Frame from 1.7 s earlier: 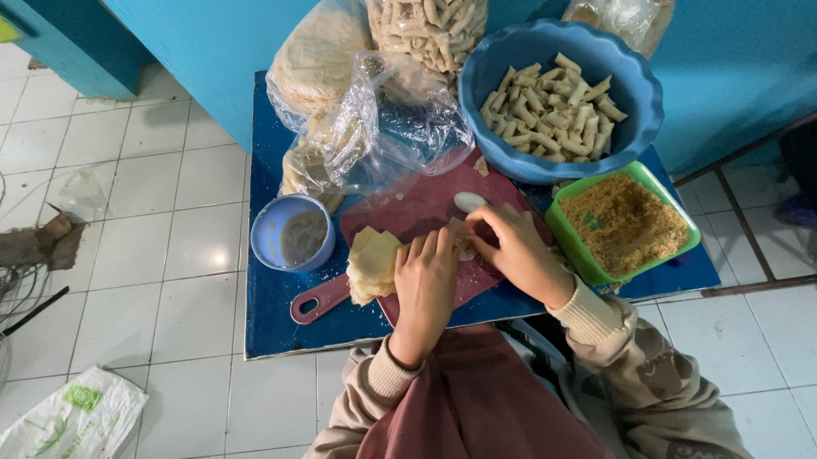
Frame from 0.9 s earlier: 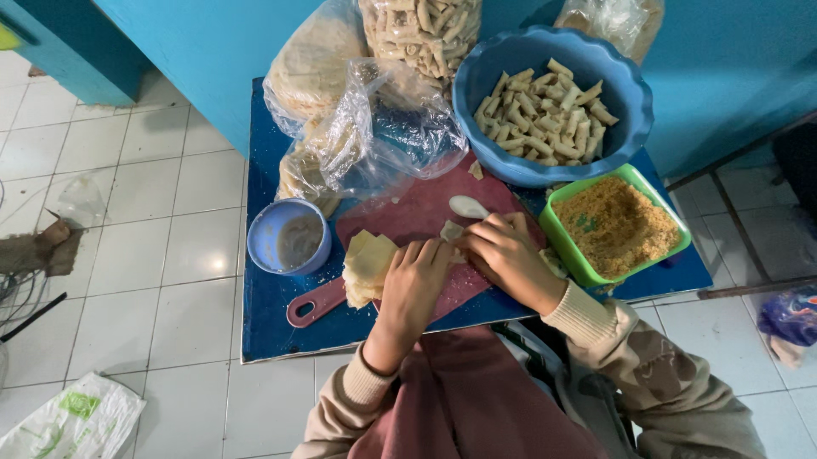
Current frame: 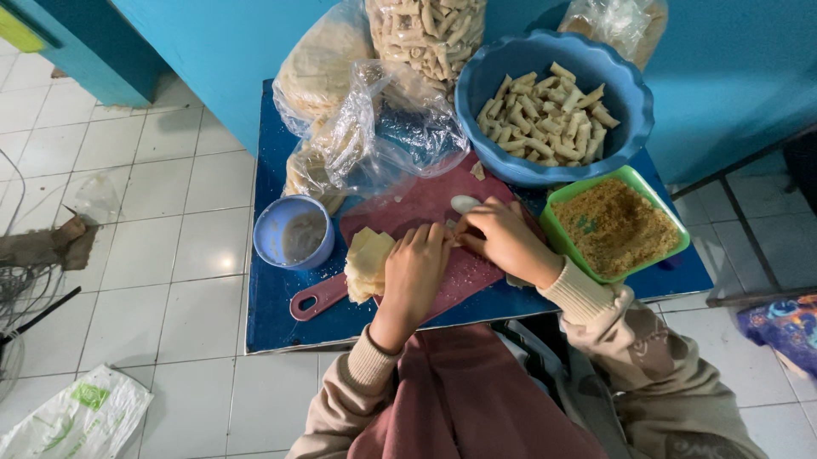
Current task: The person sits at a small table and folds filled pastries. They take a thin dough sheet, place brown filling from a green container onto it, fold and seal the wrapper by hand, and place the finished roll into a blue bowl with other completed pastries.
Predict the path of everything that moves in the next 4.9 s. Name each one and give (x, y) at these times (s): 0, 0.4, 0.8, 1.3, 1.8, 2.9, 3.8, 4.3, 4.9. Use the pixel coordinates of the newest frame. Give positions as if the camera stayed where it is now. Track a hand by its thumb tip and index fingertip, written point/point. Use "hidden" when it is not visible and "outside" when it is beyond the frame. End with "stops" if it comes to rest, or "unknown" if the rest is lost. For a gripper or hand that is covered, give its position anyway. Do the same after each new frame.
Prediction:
small blue plastic cup: (294, 232) (294, 232) (294, 232) (294, 232) (294, 232) (298, 228) (441, 234) (447, 239) (435, 235)
white plastic spoon: (466, 204) (466, 204) (466, 204) (466, 204) (466, 204) (474, 204) (459, 237) (448, 258) (444, 263)
thin dough wrapper: (452, 233) (451, 233) (451, 231) (456, 232) hidden (624, 101) hidden hidden hidden
left hand: (452, 240)/(445, 238) (448, 233)/(438, 223) (446, 246)/(447, 232) (446, 247)/(449, 230) (434, 245)/(439, 209) (349, 245)/(245, 216) (451, 289)/(435, 257) (456, 296)/(446, 271) (442, 283)/(438, 277)
right hand: (459, 243)/(462, 238) (465, 236)/(459, 228) (466, 249)/(455, 228) (465, 243)/(460, 228) (471, 246)/(456, 217) (495, 208)/(484, 187) (461, 263)/(447, 224) (474, 277)/(453, 268) (473, 284)/(446, 255)

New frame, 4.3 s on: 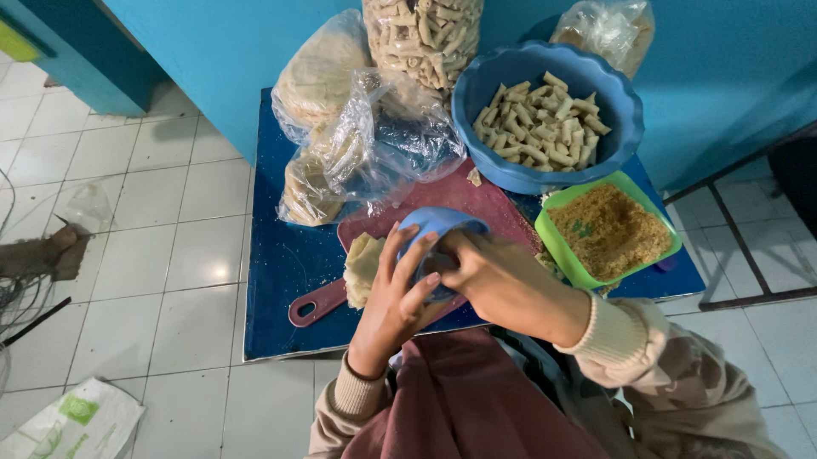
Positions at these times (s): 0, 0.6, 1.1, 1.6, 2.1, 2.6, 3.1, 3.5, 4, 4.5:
small blue plastic cup: (439, 242) (428, 238) (430, 236) (403, 238) (435, 244) (429, 255) (406, 223) (354, 212) (307, 224) (304, 229)
white plastic spoon: (440, 260) (436, 265) (435, 274) (445, 256) (433, 265) (444, 272) (428, 264) (455, 219) (471, 204) (474, 204)
left hand: (448, 299)/(439, 274) (435, 286)/(431, 279) (430, 281)/(426, 269) (425, 267)/(372, 257) (438, 286)/(423, 256) (426, 292)/(424, 293) (413, 261)/(398, 246) (389, 237)/(302, 211) (347, 241)/(256, 214) (387, 248)/(375, 234)
right hand: (466, 280)/(445, 271) (465, 287)/(438, 259) (461, 277)/(439, 274) (474, 265)/(448, 254) (455, 300)/(434, 282) (481, 292)/(455, 264) (455, 263)/(437, 270) (478, 235)/(457, 229) (484, 214)/(485, 200) (493, 216)/(492, 203)

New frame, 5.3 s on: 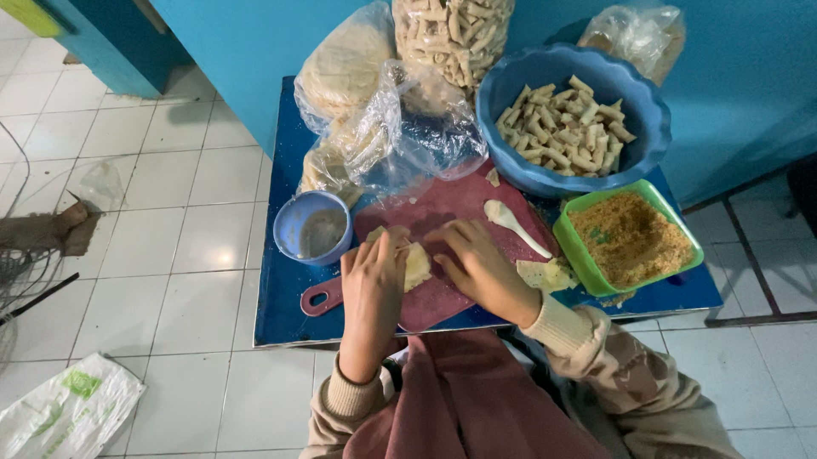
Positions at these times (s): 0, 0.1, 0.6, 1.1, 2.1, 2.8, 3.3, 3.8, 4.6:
white plastic spoon: (503, 215) (503, 215) (497, 214) (493, 217) (480, 214) (497, 209) (512, 222) stops
thin dough wrapper: (414, 259) (418, 259) (470, 239) (471, 243) (471, 247) (473, 250) stops
left hand: (404, 254)/(400, 240) (411, 256)/(408, 242) (446, 257)/(444, 223) (463, 271)/(462, 253) (466, 281)/(465, 258) (465, 283)/(466, 261) (468, 281)/(472, 257) (460, 279)/(467, 259) (447, 268)/(427, 251)
right hand: (439, 259)/(431, 239) (433, 264)/(431, 248) (506, 228)/(501, 208) (510, 231)/(508, 209) (497, 241)/(484, 224) (517, 231)/(512, 222) (556, 247)/(558, 240) (601, 270)/(604, 261) (563, 233)/(573, 243)

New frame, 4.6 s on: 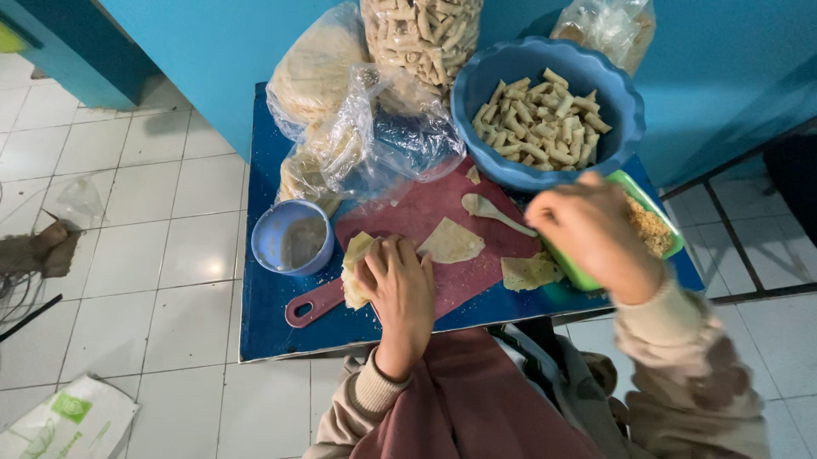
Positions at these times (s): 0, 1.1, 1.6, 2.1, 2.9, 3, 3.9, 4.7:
thin dough wrapper: (451, 242) (460, 251) (469, 252) (474, 257) (474, 263) (475, 263) (480, 262) (532, 308)
left hand: (428, 256)/(409, 242) (444, 260)/(425, 247) (458, 259)/(451, 252) (468, 270)/(463, 259) (476, 283)/(467, 268) (475, 293)/(468, 278) (476, 274)/(474, 268) (521, 330)/(520, 312)
right hand: (530, 218)/(539, 226) (481, 246)/(481, 236) (485, 253)/(490, 235) (490, 260)/(496, 240) (489, 292)/(484, 268) (492, 295)/(484, 272) (487, 276)/(493, 263) (566, 338)/(548, 307)

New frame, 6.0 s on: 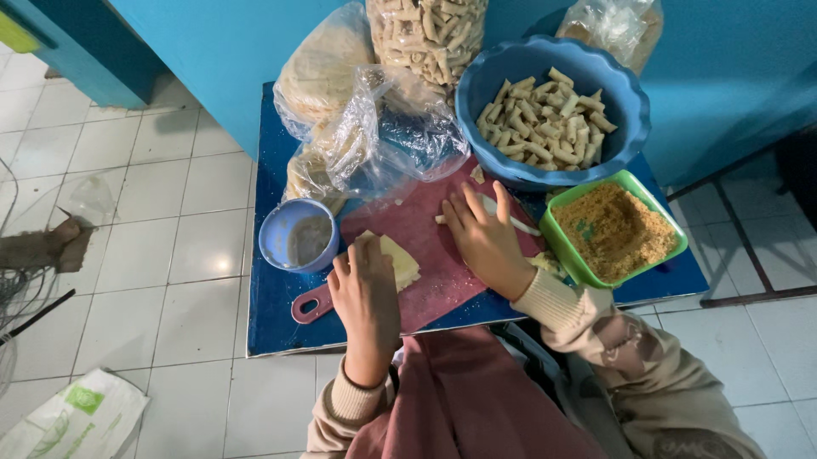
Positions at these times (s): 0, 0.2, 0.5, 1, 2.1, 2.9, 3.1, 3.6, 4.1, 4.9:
white plastic spoon: (489, 207) (489, 207) (489, 207) (489, 207) (489, 207) (489, 207) (489, 207) (545, 247) (530, 291) (518, 299)
thin dough wrapper: (446, 219) (466, 226) (721, 179) hidden hidden hidden hidden hidden hidden hidden
thin dough wrapper: hidden (403, 288) (447, 330) (522, 318) (584, 354) (698, 284) (572, 364) (543, 341) (553, 380) (544, 365)
thin dough sheet: hidden hidden hidden (595, 438) hidden outside hidden hidden hidden hidden
left hand: (387, 258)/(376, 235) (394, 284)/(384, 266) (445, 342)/(436, 321) (494, 335)/(482, 271) (568, 402)/(508, 349) (418, 415)/(405, 378) (390, 438)/(380, 391) (515, 408)/(536, 360) (523, 439)/(550, 395) (515, 421)/(539, 377)
right hand: (461, 231)/(450, 203) (470, 232)/(470, 211) (713, 226)/(747, 147) (564, 356)/(561, 334) (624, 413)/(635, 400) (754, 284)/(714, 266) (587, 390)/(581, 362) (604, 291)/(602, 258) (594, 357)/(555, 326) (550, 342)/(562, 322)

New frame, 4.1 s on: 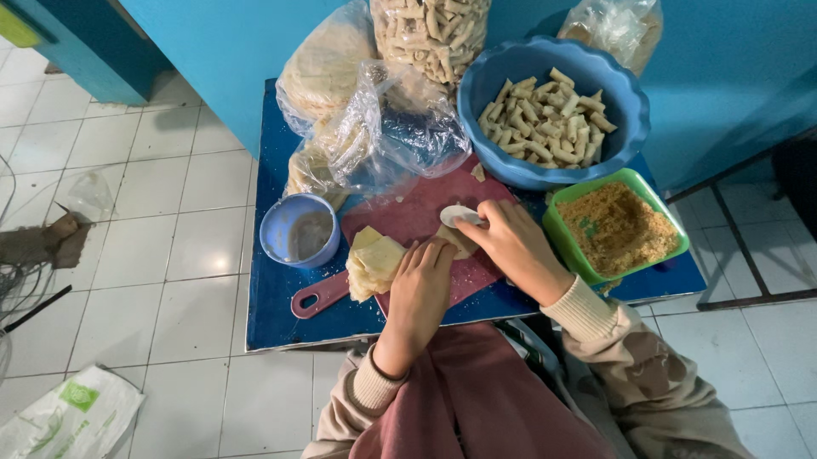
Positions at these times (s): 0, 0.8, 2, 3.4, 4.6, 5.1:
white plastic spoon: (461, 218) (454, 222) (474, 202) stops
left hand: (442, 270)/(453, 247) (442, 268)/(452, 244) (447, 270)/(457, 252) (423, 246)/(413, 243) (434, 238)/(426, 231) (444, 244)/(444, 237)
right hand: (479, 235)/(459, 219) (465, 236)/(470, 226) (579, 256)/(577, 247) (451, 247)/(446, 235) (452, 238)/(450, 227) (470, 235)/(476, 226)

